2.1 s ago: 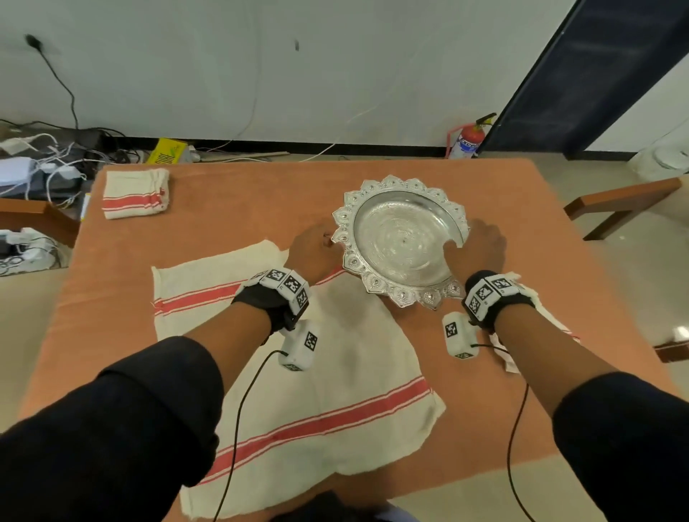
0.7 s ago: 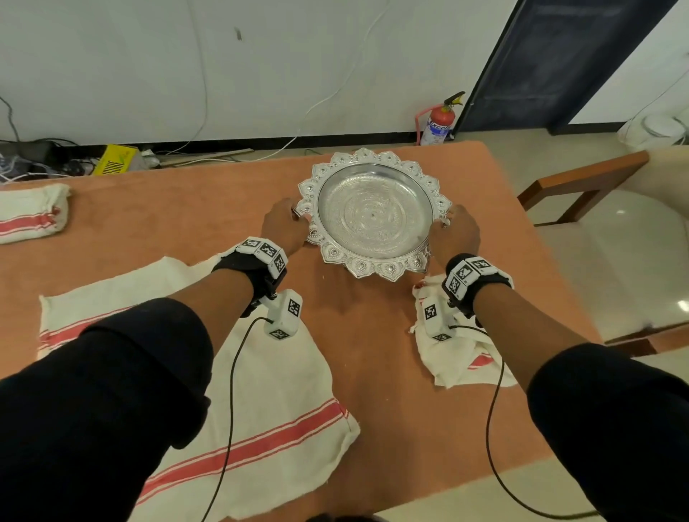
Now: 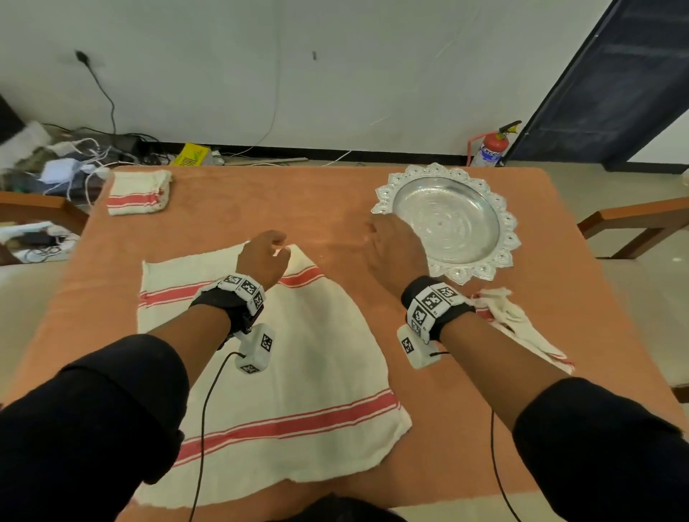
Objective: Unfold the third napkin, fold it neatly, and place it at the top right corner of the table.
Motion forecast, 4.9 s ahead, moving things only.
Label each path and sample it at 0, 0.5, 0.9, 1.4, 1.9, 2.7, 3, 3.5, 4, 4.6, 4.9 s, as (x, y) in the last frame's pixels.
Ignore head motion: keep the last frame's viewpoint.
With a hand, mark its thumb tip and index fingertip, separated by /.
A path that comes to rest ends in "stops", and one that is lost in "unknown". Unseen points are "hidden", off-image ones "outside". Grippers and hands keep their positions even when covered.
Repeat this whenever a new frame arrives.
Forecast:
cream napkin with red stripes: (274, 371) (274, 371) (274, 371) (279, 351) (278, 344) (277, 343) (274, 342) (275, 343) (273, 342) stops
left hand: (285, 249)/(284, 238) (179, 287)/(177, 276) (158, 284)/(138, 276) (174, 250)/(171, 248) (180, 239)/(176, 240) (177, 242)/(175, 241) (176, 242)/(173, 242) (170, 241)/(166, 241) (163, 244)/(161, 246) (154, 247)/(149, 251) (155, 248)/(154, 255)
right hand: (370, 239)/(365, 222) (308, 264)/(312, 260) (291, 261)/(295, 250) (327, 239)/(326, 226) (339, 238)/(336, 235) (334, 242)/(331, 232) (323, 238)/(323, 230) (325, 252)/(330, 243) (319, 245)/(330, 230) (331, 234)/(339, 227) (345, 225)/(346, 228)

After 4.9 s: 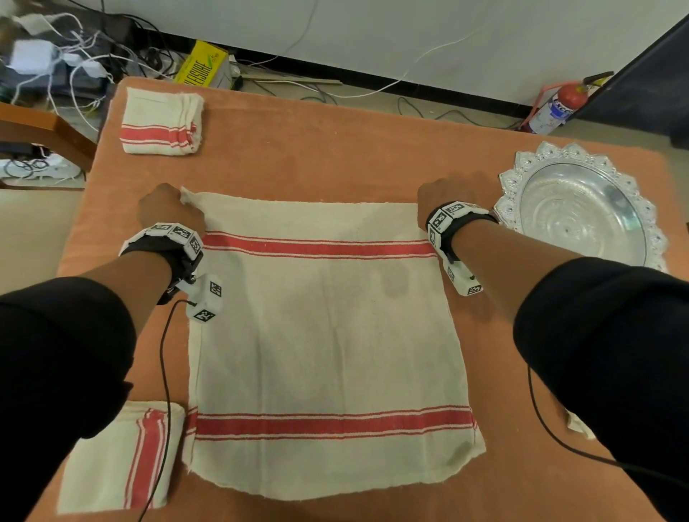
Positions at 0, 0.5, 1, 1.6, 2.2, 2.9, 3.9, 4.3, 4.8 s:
cream napkin with red stripes: (326, 335) (329, 331) (328, 331) (328, 331) (331, 331) (331, 333) (335, 356) (332, 344) (332, 344)
left hand: (187, 208)/(184, 216) (193, 200)/(191, 207) (247, 272)/(250, 260) (331, 505)/(318, 467) (339, 498)/(335, 485) (192, 517)/(217, 496) outside (316, 453)/(313, 407) (396, 397)/(394, 336)
right hand: (435, 210)/(435, 215) (437, 215)/(432, 217) (371, 259)/(364, 239) (399, 450)/(398, 437) (457, 473)/(445, 466) (482, 468)/(469, 461) (480, 500)/(480, 485) (470, 390)/(473, 372) (452, 341)/(459, 332)

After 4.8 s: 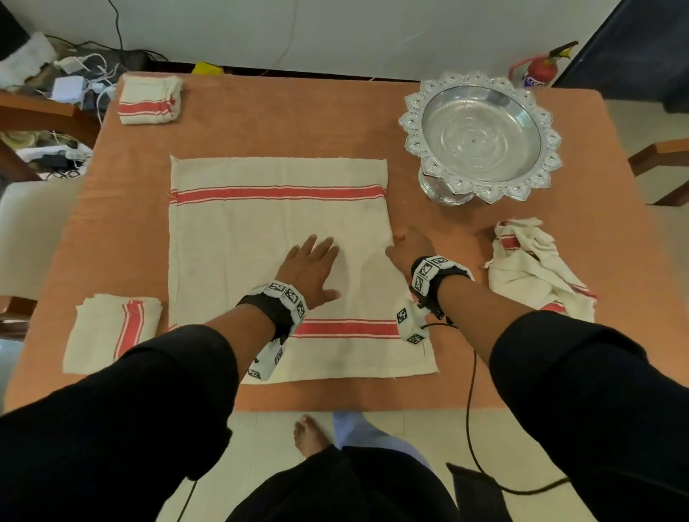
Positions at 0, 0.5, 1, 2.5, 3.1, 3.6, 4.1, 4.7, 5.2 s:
left hand: (337, 295)/(335, 246) (333, 305)/(339, 255) (333, 305)/(339, 254) (296, 253)/(278, 213) (235, 242)/(214, 209) (276, 210)/(268, 183) (218, 205)/(207, 177) (277, 285)/(272, 249) (234, 319)/(217, 275)
right hand: (388, 250)/(397, 246) (388, 235)/(396, 227) (392, 233)/(387, 212) (341, 232)/(342, 205) (339, 223)/(344, 196) (291, 206)/(294, 182) (349, 194)/(356, 172) (288, 286)/(282, 255) (347, 305)/(344, 273)

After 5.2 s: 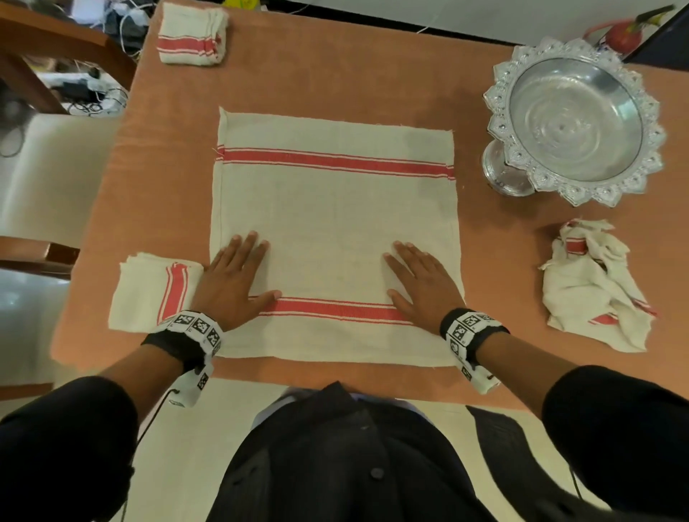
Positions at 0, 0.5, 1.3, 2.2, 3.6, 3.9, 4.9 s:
cream napkin with red stripes: (336, 235) (336, 235) (339, 236) (339, 233) (333, 189) (334, 181) (335, 177)
left hand: (277, 292)/(261, 244) (305, 344)/(316, 308) (243, 360)/(240, 348) (249, 302)/(251, 297) (231, 122)/(229, 125) (225, 108)/(235, 111) (307, 168)/(309, 144)
right hand: (393, 291)/(393, 257) (377, 345)/(358, 318) (428, 368)/(424, 353) (421, 306)/(414, 300) (436, 148)/(432, 137) (442, 139)/(440, 126) (356, 165)/(354, 139)

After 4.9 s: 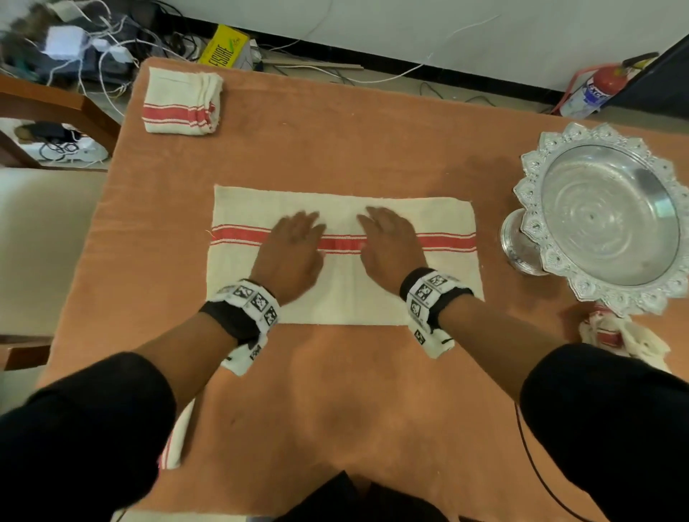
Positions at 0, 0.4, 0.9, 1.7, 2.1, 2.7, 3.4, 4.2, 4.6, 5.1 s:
cream napkin with red stripes: (344, 258) (344, 258) (344, 258) (344, 258) (344, 258) (351, 255) (351, 271) (339, 266) (316, 255) (291, 258)
left hand: (314, 254)/(316, 227) (314, 306)/(299, 265) (310, 324)/(308, 290) (248, 358)/(235, 330) (349, 318)/(337, 308) (443, 239)/(468, 222) (446, 221)/(452, 213) (393, 200)/(385, 200) (311, 217)/(312, 202) (247, 231)/(253, 209)
right hand: (368, 249)/(364, 219) (372, 301)/(378, 265) (396, 310)/(400, 276) (455, 353)/(455, 324) (471, 323)/(484, 305) (467, 312)/(485, 295) (467, 316)/(477, 311) (392, 317)/(391, 307) (325, 319)/(321, 310) (264, 321)/(257, 311)

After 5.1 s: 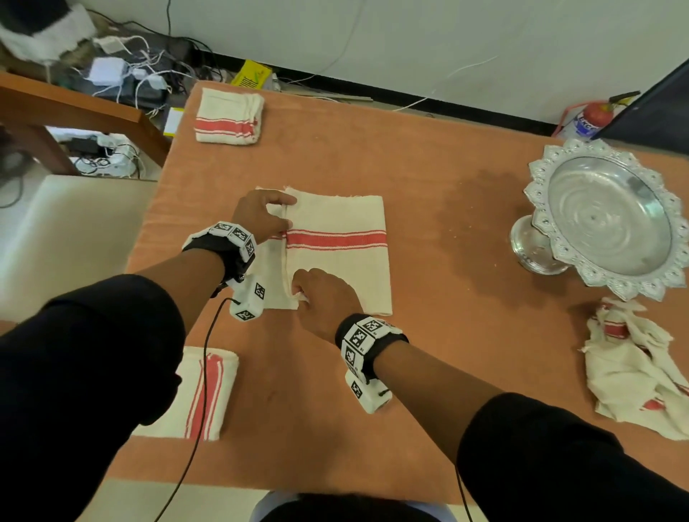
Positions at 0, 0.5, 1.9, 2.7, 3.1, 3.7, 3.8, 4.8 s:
left hand: (287, 226)/(293, 206) (265, 226)/(272, 204) (266, 301)/(271, 276) (302, 259)/(292, 222) (289, 243)/(279, 220) (287, 212)/(294, 194) (272, 212)/(280, 194) (269, 205)/(267, 194)
right hand: (303, 303)/(297, 295) (270, 305)/(268, 294) (347, 309)/(339, 288) (326, 248)/(324, 220) (339, 243)/(340, 218) (367, 229)/(380, 210) (365, 222)/(380, 202) (367, 211)/(371, 200)

